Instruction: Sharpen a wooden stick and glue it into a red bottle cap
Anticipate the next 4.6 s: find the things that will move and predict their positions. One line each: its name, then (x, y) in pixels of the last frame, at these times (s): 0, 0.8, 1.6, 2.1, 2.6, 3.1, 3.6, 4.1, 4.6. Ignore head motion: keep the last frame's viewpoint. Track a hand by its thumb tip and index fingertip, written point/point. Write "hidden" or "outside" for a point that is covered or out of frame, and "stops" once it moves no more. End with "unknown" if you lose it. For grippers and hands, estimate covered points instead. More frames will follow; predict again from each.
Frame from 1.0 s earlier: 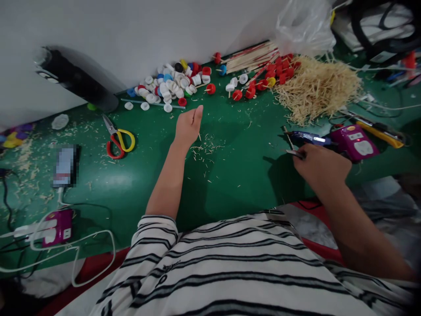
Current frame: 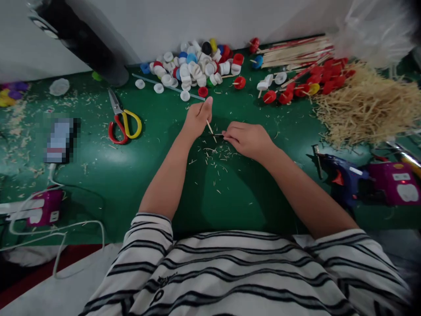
small black craft knife: (222, 135) (227, 139) (230, 144) (227, 136) (229, 137) stops
right hand: (225, 136)/(224, 140) (229, 140)/(229, 145) (233, 145)/(232, 149) (227, 136)/(230, 143) (231, 139)/(232, 144) (233, 141)/(235, 146) (231, 141)/(232, 146) stops

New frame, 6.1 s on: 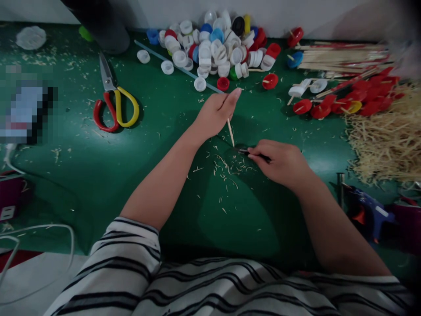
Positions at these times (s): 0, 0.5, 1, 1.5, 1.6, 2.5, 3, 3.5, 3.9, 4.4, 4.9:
small black craft knife: (250, 153) (249, 144) (251, 140) (251, 145) (253, 148) (248, 143) (247, 145) (249, 154) (245, 141) (245, 154) (248, 142)
left hand: (242, 87)/(226, 119) (251, 95)/(229, 117) (249, 96)/(231, 116) (247, 97)/(231, 116) (246, 96)/(231, 115) (250, 99)/(230, 119) (249, 99)/(230, 119) (247, 92)/(230, 115) (249, 97)/(230, 117) (245, 89)/(228, 114) (248, 98)/(232, 119)
right hand: (253, 155)/(251, 159) (247, 143)/(247, 149) (251, 142)/(251, 148) (252, 147)/(252, 153) (253, 149)/(252, 154) (247, 143)/(248, 150) (248, 146)/(249, 153) (250, 155)/(250, 161) (245, 142)/(246, 150) (246, 156)/(247, 161) (248, 143)/(249, 151)

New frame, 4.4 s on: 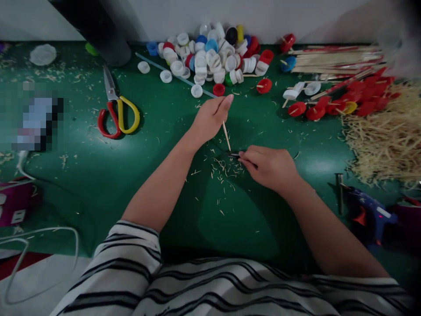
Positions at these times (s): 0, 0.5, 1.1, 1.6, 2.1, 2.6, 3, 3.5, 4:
thin wooden stick: (226, 133) (230, 137) (231, 139) stops
small black craft knife: (241, 156) (244, 144) (248, 152) (251, 157) (244, 146) (248, 152) (249, 155) (246, 149) (248, 152)
left hand: (238, 95)/(224, 118) (242, 103)/(228, 123) (243, 108)/(228, 126) (244, 106)/(228, 125) (246, 105)/(225, 124) (247, 112)/(226, 129) (245, 105)/(225, 124) (248, 107)/(222, 124) (244, 111)/(221, 124)
right hand: (243, 159)/(244, 163) (244, 145)/(246, 153) (248, 154)/(249, 159) (251, 159)/(254, 165) (244, 148)/(246, 154) (248, 155)/(251, 160) (249, 159)/(252, 164) (247, 152)/(248, 156) (249, 155)/(251, 160)

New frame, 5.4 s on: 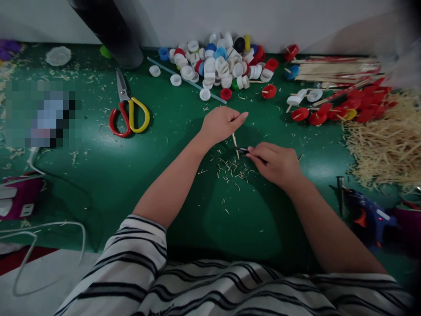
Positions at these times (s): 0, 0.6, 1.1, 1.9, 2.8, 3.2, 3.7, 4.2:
thin wooden stick: (235, 141) (233, 142) (235, 138) (234, 137) (233, 130) (233, 131) stops
left hand: (249, 112)/(227, 124) (254, 109)/(228, 127) (249, 124)/(231, 127) (245, 120)/(230, 124) (249, 113)/(227, 119) (249, 112)/(227, 120) (247, 113)/(228, 121) (253, 110)/(230, 123)
right hand: (249, 154)/(250, 158) (246, 154)/(246, 157) (247, 151)/(247, 153) (245, 158)/(245, 162) (244, 153)/(245, 157) (245, 154)/(245, 153) (247, 154)/(245, 153) (247, 151)/(239, 146)

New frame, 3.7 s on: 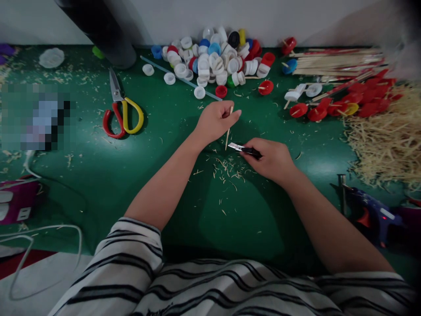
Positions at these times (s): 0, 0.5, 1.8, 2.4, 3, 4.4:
small black craft knife: (245, 149) (245, 148) (247, 144) (245, 146) (246, 142) (244, 140)
right hand: (244, 154)/(243, 153) (243, 151)/(236, 145) (248, 148)/(242, 149) (246, 148)/(239, 148) (247, 143)/(242, 141) (246, 144)/(238, 139)

